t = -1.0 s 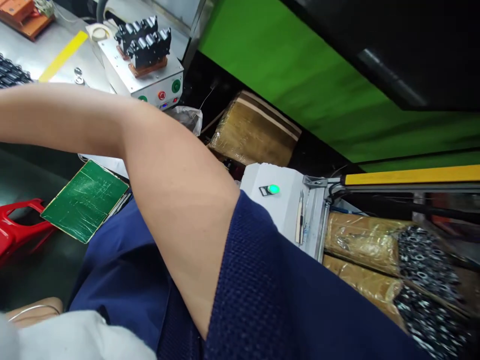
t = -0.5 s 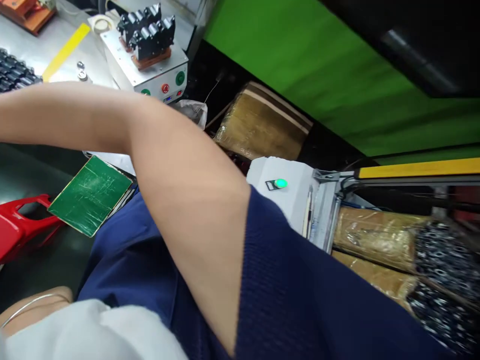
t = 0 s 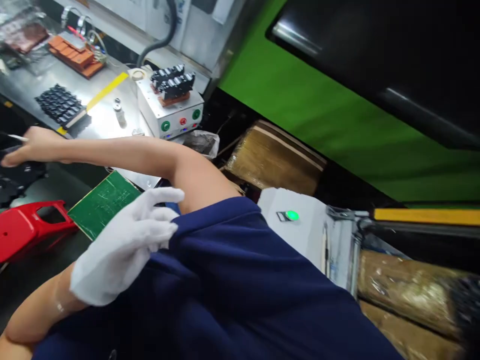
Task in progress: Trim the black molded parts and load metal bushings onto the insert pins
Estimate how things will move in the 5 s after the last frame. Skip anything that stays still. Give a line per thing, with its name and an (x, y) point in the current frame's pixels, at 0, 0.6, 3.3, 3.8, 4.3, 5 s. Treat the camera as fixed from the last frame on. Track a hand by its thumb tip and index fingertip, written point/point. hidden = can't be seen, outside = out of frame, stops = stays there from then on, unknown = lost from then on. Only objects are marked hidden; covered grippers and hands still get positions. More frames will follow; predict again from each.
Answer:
long black molded plastic part: (17, 178) (43, 187) (40, 221) (52, 213) (35, 200) (12, 216)
small metal trimming knife: (19, 138) (92, 158) (118, 203) (107, 190) (91, 193) (76, 195)
left hand: (178, 223)/(179, 195) (77, 199)/(71, 193) (73, 221)/(61, 225) (82, 217)/(70, 216) (42, 190)/(45, 191) (44, 193)/outside
right hand: (7, 166)/(32, 162) (66, 179)/(96, 172) (100, 182)/(112, 180) (87, 209)/(88, 189) (66, 209)/(68, 191) (71, 197)/(79, 200)

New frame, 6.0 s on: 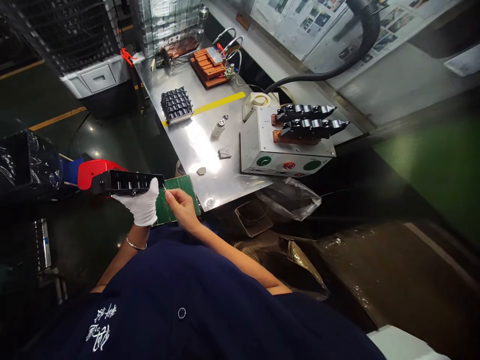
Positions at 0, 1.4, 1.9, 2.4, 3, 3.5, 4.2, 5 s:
long black molded plastic part: (129, 183) (155, 174) (154, 176) (166, 207) (166, 224) (174, 213) (177, 196) (176, 205)
small metal trimming knife: (167, 190) (179, 209) (179, 206) (206, 173) (205, 190) (203, 179) (209, 193) (204, 203)
left hand: (154, 174)/(131, 169) (159, 172)/(154, 162) (159, 176)/(153, 165) (167, 206)/(177, 190) (165, 220)/(182, 210) (181, 214)/(184, 189) (179, 218)/(164, 180) (179, 226)/(162, 190)
right hand: (169, 192)/(168, 197) (177, 210)/(173, 208) (177, 209)/(172, 207) (201, 172)/(199, 174) (206, 196)/(202, 192) (201, 177)/(199, 190) (196, 199)/(212, 201) (194, 207)/(207, 210)

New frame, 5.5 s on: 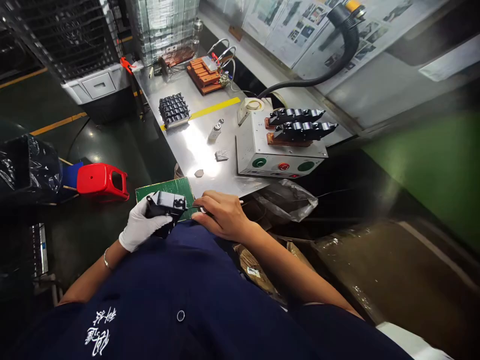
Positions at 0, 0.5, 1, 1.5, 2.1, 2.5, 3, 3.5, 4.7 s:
long black molded plastic part: (166, 208) (167, 212) (177, 225) (171, 218) (169, 214) (168, 207) (155, 185) (160, 187) (168, 194)
left hand: (173, 217)/(165, 199) (172, 220)/(163, 201) (169, 228)/(173, 216) (169, 224)/(177, 209) (170, 214)/(177, 201) (173, 213)/(176, 192) (154, 181)/(155, 176) (160, 183)/(160, 179) (169, 201)/(170, 186)
right hand: (192, 213)/(195, 208) (199, 207)/(204, 216) (195, 214)/(215, 220) (188, 239)/(198, 218) (184, 225)/(198, 212) (185, 212)/(189, 208) (175, 192)/(178, 198) (189, 185)/(184, 184) (194, 234)/(203, 223)

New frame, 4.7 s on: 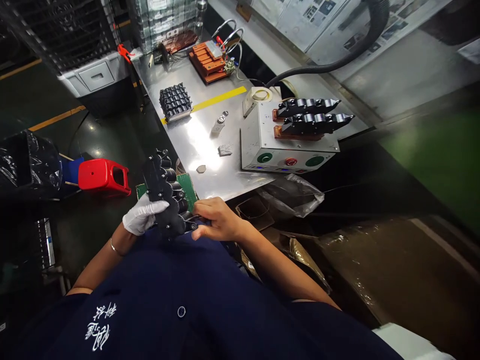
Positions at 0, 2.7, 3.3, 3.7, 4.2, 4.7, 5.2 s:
long black molded plastic part: (167, 195) (172, 221) (155, 191) (153, 193) (162, 192) (162, 196) (167, 196)
small metal trimming knife: hidden hidden hidden (180, 204) (181, 199) (186, 194) (190, 200)
left hand: (167, 203)/(169, 186) (174, 214)/(175, 214) (155, 186)/(160, 181) (164, 194)/(162, 186) (155, 182)/(166, 184) (156, 186)/(167, 185) (165, 190)/(171, 186)
right hand: (193, 240)/(203, 226) (186, 220)/(181, 208) (188, 191)/(179, 190) (178, 206)/(181, 210) (185, 202)/(182, 202) (187, 195)/(186, 198) (186, 202)/(191, 208)

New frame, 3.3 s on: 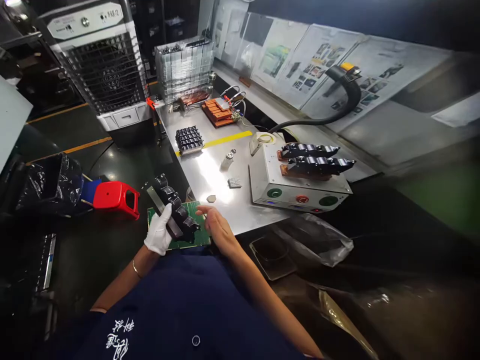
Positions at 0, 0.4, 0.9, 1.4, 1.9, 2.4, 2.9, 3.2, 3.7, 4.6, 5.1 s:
long black molded plastic part: (171, 209) (169, 210) (176, 211) (176, 215) (180, 216) (176, 210) (176, 212) (180, 217) (183, 224) (170, 208) (174, 212)
small metal trimming knife: hidden (193, 222) (194, 219) (198, 216) (202, 221) (202, 228) (202, 224) (202, 215) (205, 221) (197, 205) (198, 211)
left hand: (172, 204)/(176, 201) (180, 211)/(177, 205) (172, 202)/(180, 205) (172, 205)/(181, 206) (178, 210)/(184, 207) (180, 215)/(184, 209) (179, 209)/(185, 208) (179, 210)/(186, 208) (178, 215)/(181, 212) (173, 209)/(177, 197) (172, 206)/(176, 198)
right hand: (201, 212)/(191, 211) (191, 223)/(193, 230) (198, 221)/(194, 222) (200, 216)/(198, 220) (199, 221)/(202, 229) (200, 233)/(203, 237) (192, 228)/(203, 230) (207, 215)/(205, 220) (203, 225)/(214, 232) (194, 207)/(189, 213) (201, 213)/(193, 214)

